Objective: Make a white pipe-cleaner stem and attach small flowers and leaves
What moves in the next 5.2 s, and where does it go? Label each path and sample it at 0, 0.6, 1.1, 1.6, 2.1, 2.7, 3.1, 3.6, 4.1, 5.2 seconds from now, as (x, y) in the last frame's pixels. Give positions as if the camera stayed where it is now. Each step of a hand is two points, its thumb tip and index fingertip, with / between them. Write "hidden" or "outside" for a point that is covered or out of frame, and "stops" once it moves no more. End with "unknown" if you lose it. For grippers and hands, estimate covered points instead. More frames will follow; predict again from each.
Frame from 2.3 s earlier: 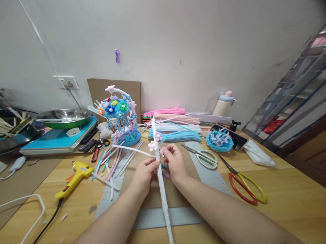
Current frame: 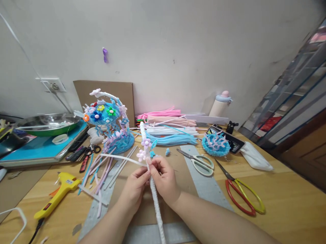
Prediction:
white pipe-cleaner stem with flowers: (153, 184) (150, 173) (150, 180) (150, 183) (149, 186) (146, 181) (146, 180) (147, 178) (147, 178) (150, 183)
left hand: (153, 172)/(155, 166) (151, 171)/(153, 166) (152, 172)/(154, 167) (152, 173)/(154, 169) (151, 174)/(153, 173) (149, 172)/(151, 173) (149, 172)/(151, 173) (149, 172)/(152, 172) (149, 171)/(152, 172) (152, 172)/(153, 169)
right hand: (150, 166)/(150, 167) (151, 166)/(150, 168) (151, 166)/(150, 166) (150, 166)/(149, 167) (159, 150)/(160, 150) (111, 101)/(111, 99) (117, 99)/(118, 100) (119, 99)/(121, 100) (113, 102)/(115, 104) unknown

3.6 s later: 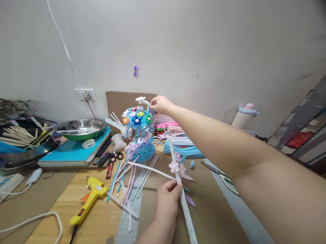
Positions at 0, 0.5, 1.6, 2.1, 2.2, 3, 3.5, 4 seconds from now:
white pipe-cleaner stem with flowers: (181, 190) (181, 190) (185, 196) (187, 200) (187, 199) (190, 201) (189, 204) (190, 208)
left hand: (184, 183)/(184, 184) (185, 183)/(184, 184) (187, 184)/(185, 181) (187, 185)/(186, 181) (187, 185)/(186, 179) (191, 186)/(190, 182) (187, 184)/(186, 183) (190, 184)/(189, 182)

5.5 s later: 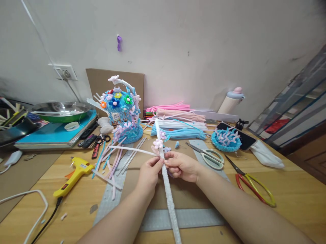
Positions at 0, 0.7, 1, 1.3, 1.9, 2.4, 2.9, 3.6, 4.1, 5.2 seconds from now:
white pipe-cleaner stem with flowers: (167, 182) (164, 180) (161, 180) (161, 180) (162, 179) (163, 180) (160, 180) (162, 180) (166, 180) (167, 180)
peach-pink pipe-cleaner leaf: (168, 155) (178, 154) (183, 151) (183, 151) (184, 150) (184, 149) (184, 149) (184, 149) (184, 149) hidden
left hand: (166, 159)/(167, 159) (163, 157)/(163, 158) (161, 156)/(160, 156) (161, 156)/(160, 156) (164, 158)/(162, 157) (164, 158)/(163, 158) (160, 156)/(158, 155) (162, 157)/(161, 156) (167, 159)/(167, 157) (168, 161)/(168, 160)
right hand: (165, 163)/(167, 158) (190, 160)/(188, 159) (188, 158)/(189, 156) (177, 158)/(175, 159) (174, 158)/(174, 159) (187, 141)/(185, 141) (174, 146)/(172, 143) (173, 149)/(171, 150) (164, 153)/(167, 156) (166, 150)/(167, 152)

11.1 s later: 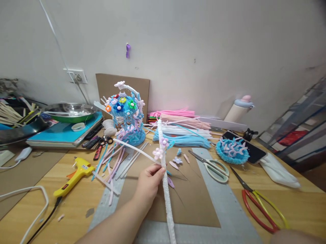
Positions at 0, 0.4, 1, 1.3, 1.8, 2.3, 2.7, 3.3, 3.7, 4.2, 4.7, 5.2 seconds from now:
peach-pink pipe-cleaner leaf: (186, 159) (186, 159) (186, 159) (186, 159) (186, 159) (186, 159) (186, 159) (186, 159) (186, 159) (176, 156) (167, 160) (178, 160)
left hand: (168, 169)/(169, 169) (168, 169)/(170, 168) (172, 172)/(174, 173) (171, 172)/(173, 173) (172, 172)/(173, 176) (173, 172)/(174, 176) (171, 172)/(173, 173) (166, 169)/(167, 168) (162, 166)/(163, 168) (165, 166)/(165, 170) (166, 167)/(167, 169) (159, 163)/(159, 164)

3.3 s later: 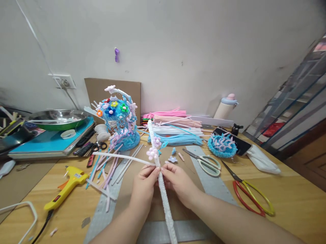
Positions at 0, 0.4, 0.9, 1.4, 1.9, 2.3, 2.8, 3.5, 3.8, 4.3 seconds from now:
peach-pink pipe-cleaner leaf: (181, 157) (181, 157) (171, 155) (162, 160) (174, 159) (175, 160) stops
purple pipe-cleaner leaf: (167, 181) (167, 181) (167, 181) (167, 181) (167, 181) (167, 181) (164, 161) (165, 170) (168, 170) (168, 170)
left hand: (162, 168)/(163, 168) (158, 166)/(160, 168) (161, 166)/(161, 170) (162, 167)/(163, 168) (155, 163)/(155, 165) stops
right hand: (161, 165)/(163, 171) (181, 153)/(182, 155) (171, 157)/(173, 160) (163, 160)/(164, 162) (173, 162)/(176, 160) (173, 187)/(175, 188) (172, 170)/(172, 172) (174, 165)/(177, 169) (184, 158)/(184, 160) (182, 161)/(185, 163)

